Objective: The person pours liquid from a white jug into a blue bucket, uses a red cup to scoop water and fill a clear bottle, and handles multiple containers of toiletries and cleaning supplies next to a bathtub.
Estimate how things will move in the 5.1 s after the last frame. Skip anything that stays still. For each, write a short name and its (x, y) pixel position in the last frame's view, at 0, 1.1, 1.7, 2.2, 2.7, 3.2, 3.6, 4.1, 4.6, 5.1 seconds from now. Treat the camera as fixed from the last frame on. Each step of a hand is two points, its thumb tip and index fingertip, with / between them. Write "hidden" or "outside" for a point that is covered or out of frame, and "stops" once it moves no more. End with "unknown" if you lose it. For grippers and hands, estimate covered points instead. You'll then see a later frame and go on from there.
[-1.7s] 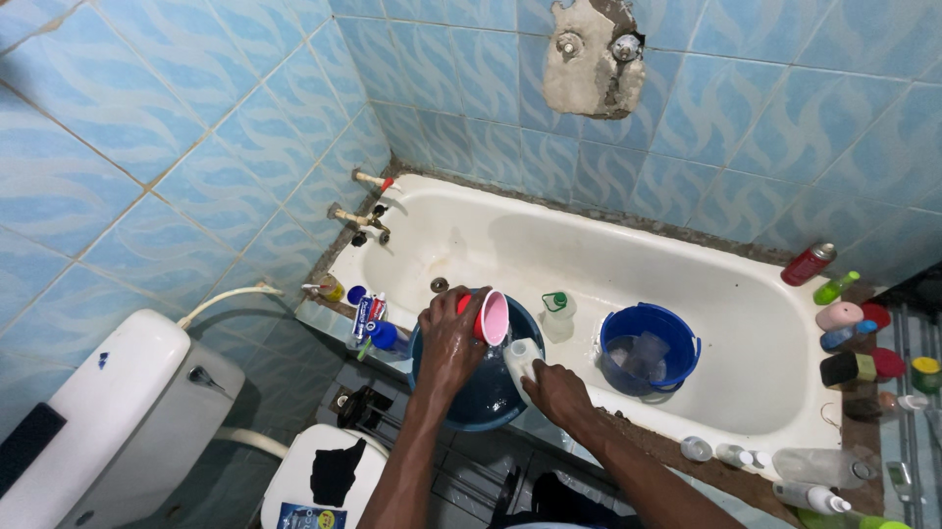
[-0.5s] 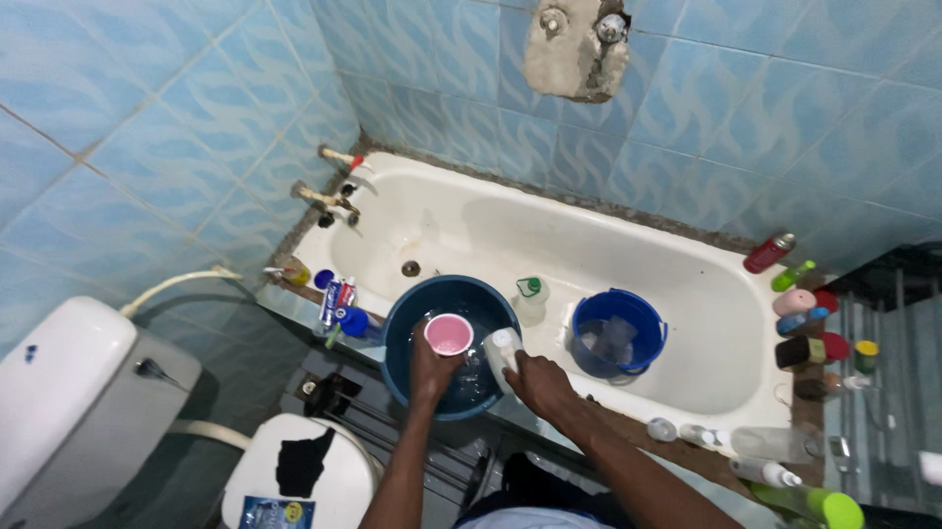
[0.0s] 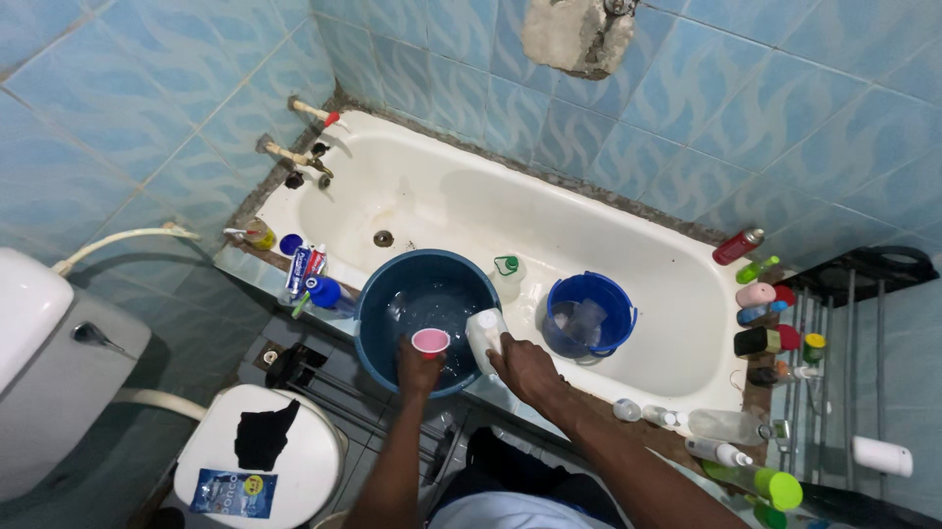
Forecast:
red plastic cup: (430, 344) (455, 349) stops
white plastic jug: (487, 338) (499, 340) (507, 347) (503, 346) stops
red screw cap: hidden (529, 360) (522, 329) (514, 332) (513, 333) (512, 333) hidden hidden hidden hidden
left hand: (444, 352)/(412, 331) (503, 357)/(493, 348) stops
right hand: (488, 353)/(506, 351) (522, 372)/(518, 357) (521, 339)/(517, 318) (512, 341)/(514, 323) (515, 335)/(517, 320) (523, 339)/(505, 315) (516, 332)/(514, 321) (514, 337)/(504, 319) (509, 341)/(516, 331) (513, 340)/(515, 332)

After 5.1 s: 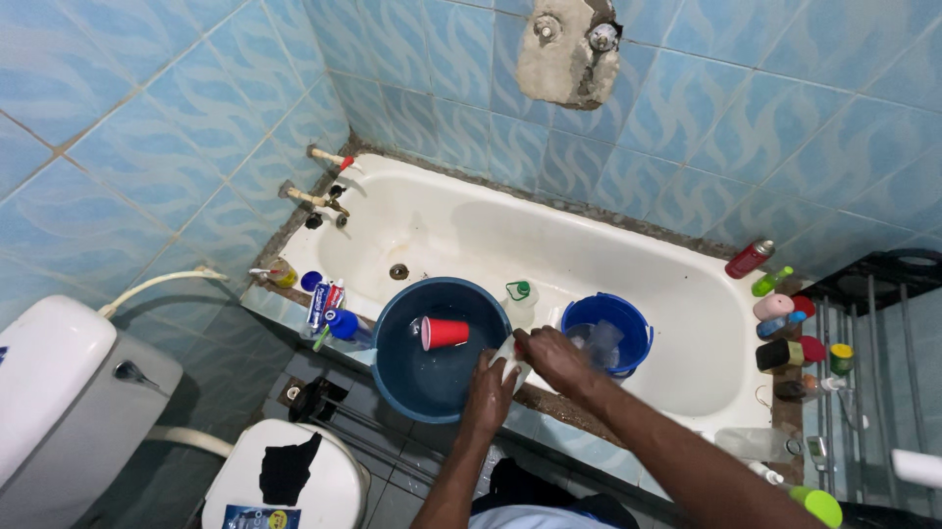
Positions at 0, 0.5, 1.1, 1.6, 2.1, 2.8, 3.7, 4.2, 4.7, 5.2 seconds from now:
white plastic jug: (509, 361) (513, 368) (514, 367) (512, 366) (511, 368) (511, 363) (485, 364) (549, 363) (620, 393) (643, 407)
red screw cap: hidden (526, 355) (525, 354) (522, 348) (521, 355) hidden (468, 331) (532, 330) (622, 366) (657, 388)
left hand: (518, 370)/(510, 362) (520, 374)/(516, 366) (520, 373)/(513, 364) (517, 369)/(512, 361) (515, 371)/(511, 364) (518, 371)/(510, 360) (471, 352)/(468, 362) (536, 362)/(536, 362) (633, 408)/(630, 414) (647, 428)/(644, 433)
right hand: (523, 354)/(524, 347) (534, 356)/(521, 347) (532, 359)/(524, 342) (527, 357)/(523, 342) (524, 359)/(514, 343) (522, 357)/(524, 335) (577, 404)/(574, 388) (563, 401)/(568, 377) (615, 413)/(630, 410) (648, 430)/(646, 430)

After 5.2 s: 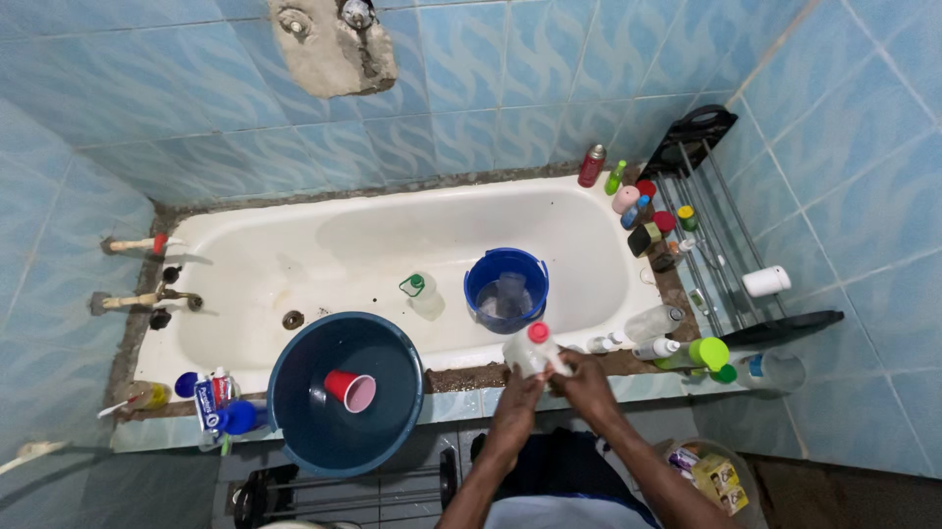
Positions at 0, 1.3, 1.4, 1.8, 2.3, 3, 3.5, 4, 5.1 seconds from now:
white plastic jug: (534, 356) (524, 312) (529, 302) (551, 277) (560, 233) (542, 171) (549, 171) (551, 171) (561, 170)
red screw cap: (539, 334) (522, 264) (526, 257) (548, 245) (547, 218) (534, 163) (543, 161) (542, 162) (553, 162)
left hand: (540, 377)/(544, 378) (520, 325)/(506, 318) (524, 319)/(508, 314) (548, 296)/(526, 279) (528, 235)/(518, 237) (529, 193)/(524, 193) (528, 196)/(522, 202) stops
right hand: (548, 373)/(547, 373) (546, 285)/(541, 294) (547, 277)/(543, 289) (564, 272)/(560, 277) (566, 229)/(568, 221) (554, 169)/(553, 164) (562, 165)/(563, 158) (548, 170)/(547, 185) (557, 180)/(558, 185)

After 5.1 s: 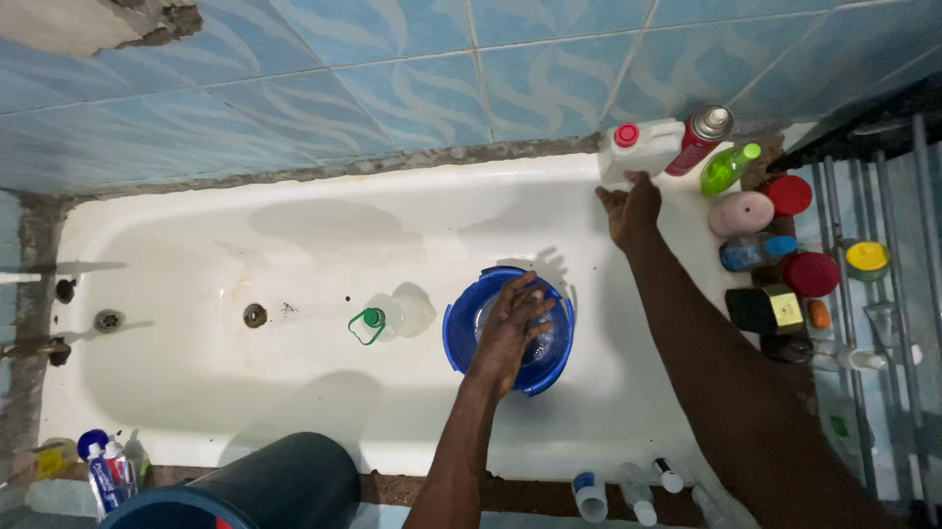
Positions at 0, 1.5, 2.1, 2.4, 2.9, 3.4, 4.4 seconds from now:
clear plastic bottle: (749, 491) (749, 491) (749, 491) (749, 491) (743, 488) (758, 524) outside
left hand: (542, 293)/(534, 276) outside outside outside outside outside outside
right hand: (631, 173)/(631, 173) outside outside outside outside outside outside

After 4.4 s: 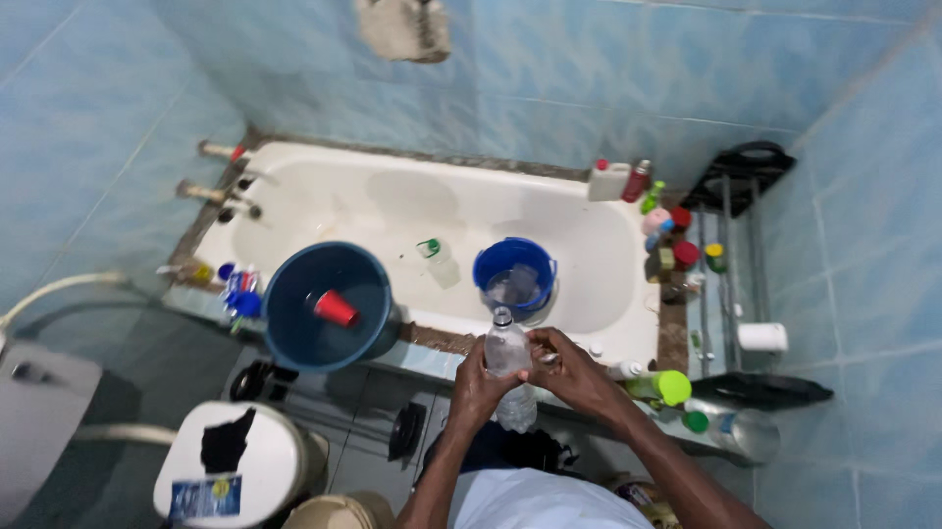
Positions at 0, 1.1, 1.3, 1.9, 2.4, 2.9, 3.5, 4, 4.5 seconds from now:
red plastic cup: (336, 309) (322, 311) (332, 313) (325, 305) (284, 286) (266, 280) (236, 251) (216, 243) (207, 233)
clear plastic bottle: (509, 364) (394, 272) (389, 268) (370, 283) (358, 284) (350, 283) (323, 274) (317, 273) (315, 269)
left hand: (531, 374)/(506, 339) (326, 316)/(308, 310) (327, 309)/(319, 304) (315, 301)/(314, 298) (273, 289)/(265, 287) (259, 284)/(244, 280) (229, 267)/(210, 255) (202, 261)/(187, 240) (192, 254)/(180, 235)
right hand: (524, 373)/(531, 339) (336, 253)/(358, 224) (333, 248)/(354, 223) (311, 262)/(332, 232) (308, 282)/(324, 240) (307, 289)/(318, 244) (274, 282)/(277, 232) stops

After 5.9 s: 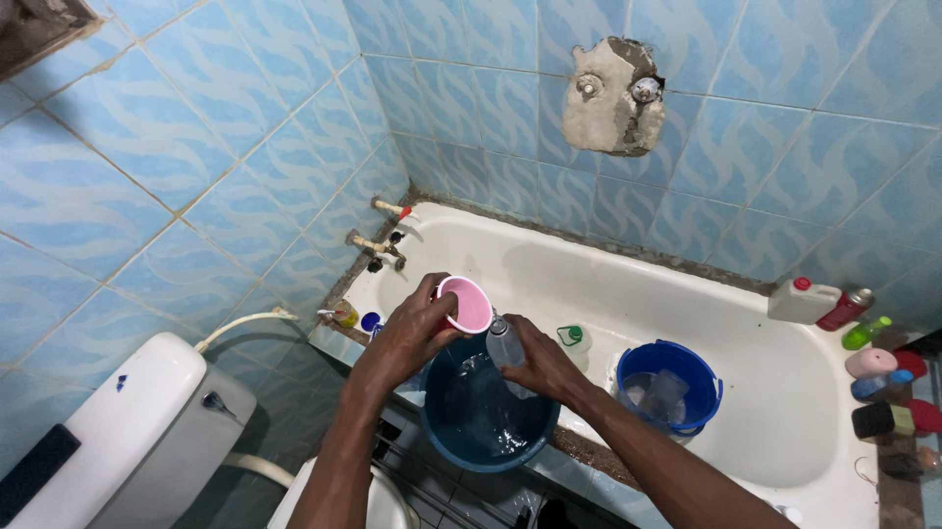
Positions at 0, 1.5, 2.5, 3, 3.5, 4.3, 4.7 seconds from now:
red plastic cup: (462, 306) (462, 292) (465, 288) (466, 286) stops
left hand: (462, 338)/(450, 313) (460, 326)/(453, 298) (462, 320)/(455, 291) stops

